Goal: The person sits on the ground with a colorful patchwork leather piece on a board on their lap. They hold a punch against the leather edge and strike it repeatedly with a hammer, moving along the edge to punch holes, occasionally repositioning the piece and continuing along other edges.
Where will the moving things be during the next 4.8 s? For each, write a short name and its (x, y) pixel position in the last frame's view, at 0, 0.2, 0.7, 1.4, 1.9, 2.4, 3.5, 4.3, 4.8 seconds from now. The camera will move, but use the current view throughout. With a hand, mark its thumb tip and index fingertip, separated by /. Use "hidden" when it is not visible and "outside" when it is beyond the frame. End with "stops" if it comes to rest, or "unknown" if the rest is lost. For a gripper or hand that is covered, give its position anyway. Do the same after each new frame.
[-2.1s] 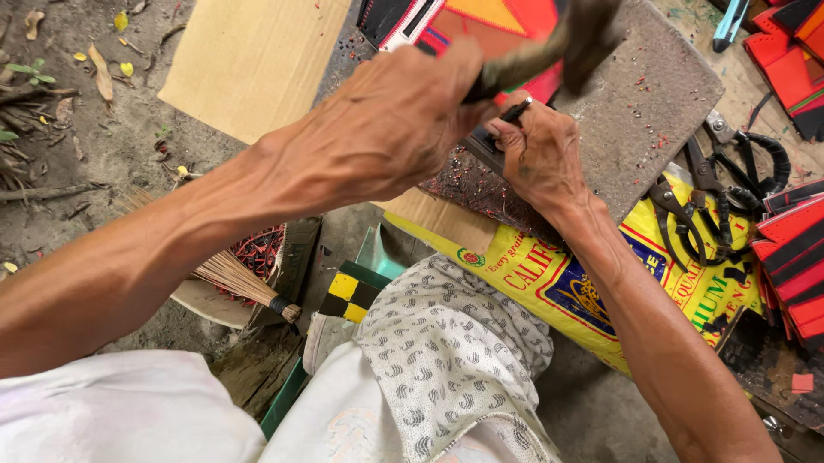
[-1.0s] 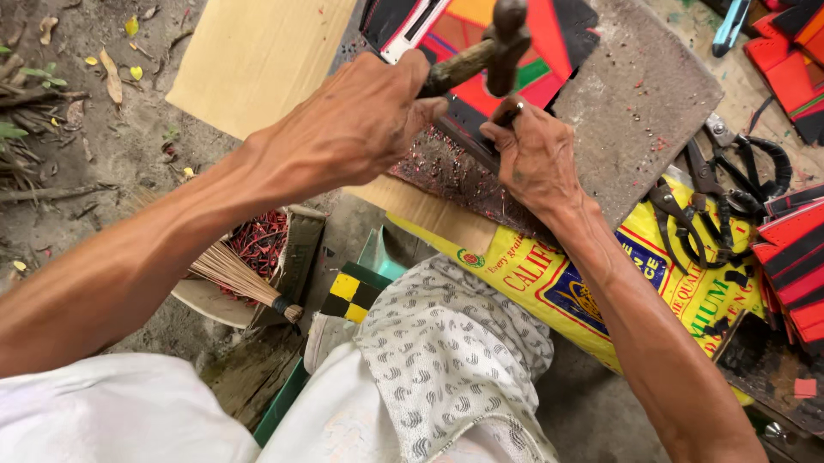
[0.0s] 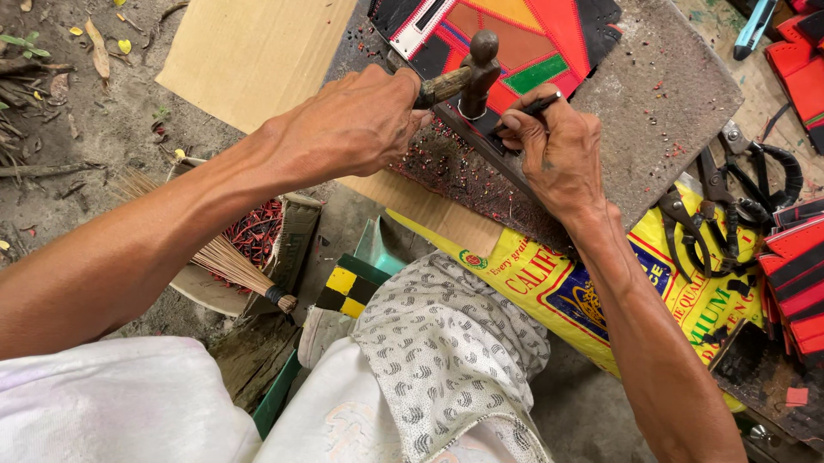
ball-peen hammer: (448, 85) (448, 84) (553, 37) (563, 34) (557, 35) (444, 81) (528, 4) outside (408, 117)
metal hole punch: (530, 111) (525, 112) (516, 111) (515, 111) (509, 109) (527, 95) (508, 104) (504, 100) (506, 110)
left hand: (427, 116)/(388, 110) (425, 119)/(387, 110) (505, 88)/(464, 65) (492, 108)/(449, 83) (503, 57)/(479, 39) (414, 114)/(381, 109) (489, 67)/(460, 44) (503, 33)/(500, 15) (391, 138)/(351, 152)
right hand: (510, 108)/(516, 114) (505, 110)/(512, 117) (493, 112)/(505, 115) (490, 114)/(504, 114) (485, 110)/(501, 111) (503, 98)/(515, 109) (487, 107)/(499, 106) (484, 109)/(499, 110) (487, 114)/(501, 113)

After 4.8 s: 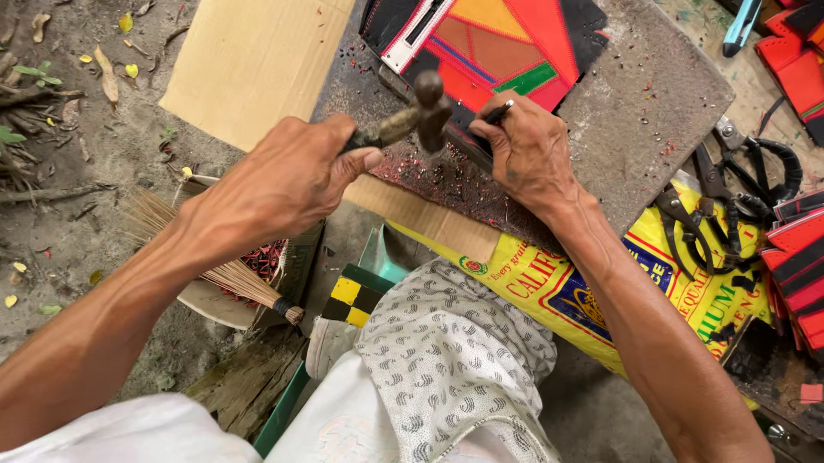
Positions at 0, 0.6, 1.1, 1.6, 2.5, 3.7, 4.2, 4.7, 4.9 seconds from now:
ball-peen hammer: (397, 126) (498, 18) (413, 67) (389, 80) outside outside (437, 1) stops
metal hole punch: (494, 114) (487, 109) (494, 111) (631, 4) (637, 157) (512, 161) (518, 159) (511, 68) (483, 57)
colorful patchwork leather piece: (489, 49) (489, 49) (489, 49) (489, 50) (516, 53) (529, 50) (536, 50) (535, 35) (538, 42)
left hand: (380, 148)/(343, 163) (467, 58)/(440, 41) (396, 111)/(359, 120) (410, 117)/(408, 117) (396, 40)/(389, 32) (441, 30)/(420, 17) (430, 57)/(410, 41) stops
right hand: (476, 120)/(490, 118) (470, 121)/(484, 118) (476, 116)/(486, 113) (619, 2)/(616, 10) (631, 149)/(616, 155) (501, 159)/(492, 163) (505, 155)/(497, 158) (510, 55)/(497, 67) (472, 49)/(469, 61)

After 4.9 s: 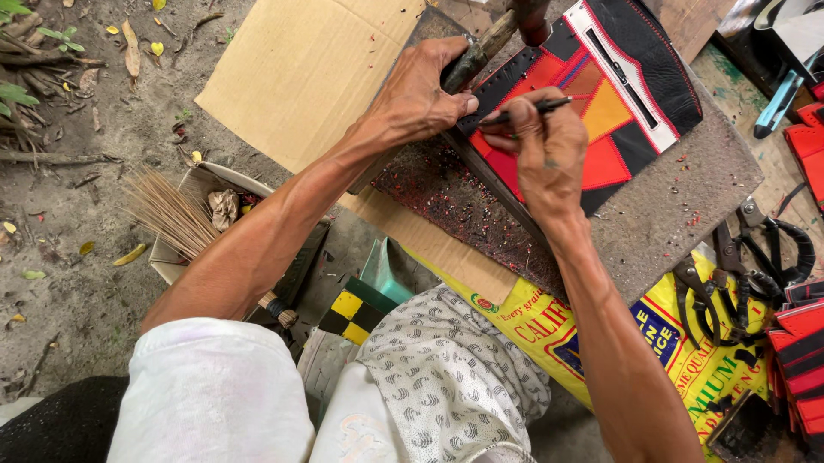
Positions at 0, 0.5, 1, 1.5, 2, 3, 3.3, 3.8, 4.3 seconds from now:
ball-peen hammer: (489, 45) (459, 12) (489, 35) (502, 29) (494, 40) (484, 55) (529, 43) (502, 53) (483, 60)
metal hole punch: (528, 109) (511, 105) (506, 108) (496, 103) (492, 97) (510, 107) (504, 111) (503, 110) (519, 112)
left hand: (475, 101)/(458, 74) (477, 40)/outside (460, 88)/(442, 58) (490, 82)/(462, 54) (424, 45)/outside (458, 99)/(409, 84) (522, 87)/(486, 55) (471, 69)/(453, 42) (456, 102)/(402, 98)
right hand: (519, 101)/(512, 109) (493, 101)/(494, 110) (485, 102)/(489, 114) (480, 105)/(489, 110) (470, 96)/(483, 102) (493, 106)/(496, 110) (485, 112)/(494, 118) (480, 110)/(493, 116) (499, 108)/(509, 112)

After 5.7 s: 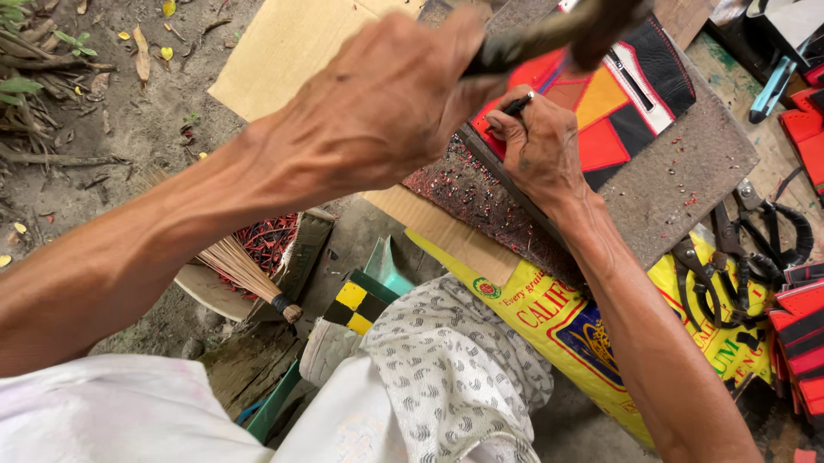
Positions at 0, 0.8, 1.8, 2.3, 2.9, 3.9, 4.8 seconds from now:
ball-peen hammer: (541, 39) (491, 68) (459, 33) (474, 27) (493, 20) hidden (514, 15)
metal hole punch: (514, 107) (504, 110) (584, 112) (601, 128) (531, 108) (515, 101) (504, 94)
colorful patchwork leather piece: (587, 95) (587, 95) (556, 86) (557, 80) (557, 73) (566, 81) (566, 81)
left hand: (495, 84)/(483, 58) (470, 106)/(426, 93) (459, 69)/(462, 25) unknown
right hand: (494, 108)/(501, 112) (490, 113)/(505, 112) (587, 100)/(572, 109) (608, 118)/(595, 121) (517, 99)/(514, 105) (500, 95)/(502, 105) (486, 95)/(489, 107)

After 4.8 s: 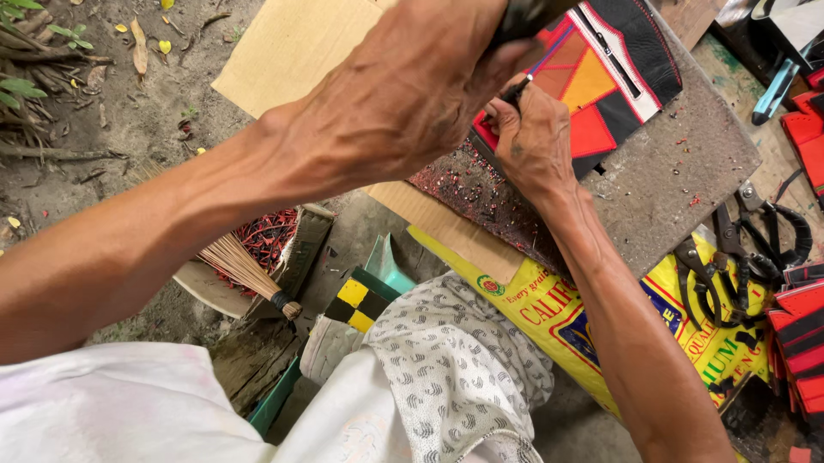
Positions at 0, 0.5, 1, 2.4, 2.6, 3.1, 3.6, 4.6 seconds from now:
ball-peen hammer: (530, 13) (516, 35) (505, 53) (553, 9) (526, 59) (512, 58) (550, 61) (528, 66)
metal hole punch: (511, 93) (507, 96) (521, 97) (514, 105) (514, 110) (529, 112) (521, 114) (535, 119)
left hand: (517, 56)/(480, 38) outside (464, 93)/(420, 80) (506, 106)/(458, 86) (482, 97)/(439, 83) (474, 97)/(422, 88) (518, 96)/(475, 75) (482, 107)/(441, 92)
right hand: (493, 93)/(496, 106) (486, 93)/(497, 105) (496, 100)/(508, 107) (488, 105)/(497, 108) (491, 107)/(503, 108) (508, 113)/(514, 117) (497, 116)/(507, 123) (516, 120)/(520, 126)

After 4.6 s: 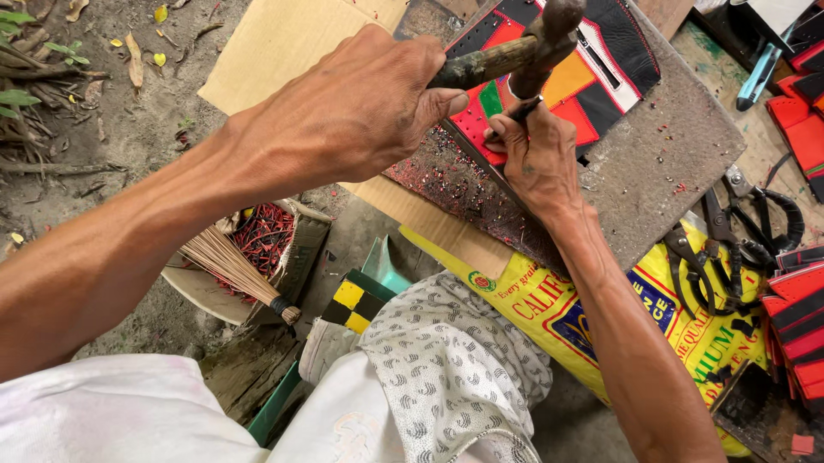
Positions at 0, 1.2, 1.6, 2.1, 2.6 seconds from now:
ball-peen hammer: (498, 59) hidden (508, 70) (514, 70) (530, 70)
metal hole punch: (518, 113) (510, 120) (522, 119) (518, 126) (512, 129)
right hand: (498, 115)/(503, 121) (491, 118)/(495, 121) (502, 116)/(511, 125) (496, 129)/(505, 136) (491, 131)/(505, 135)

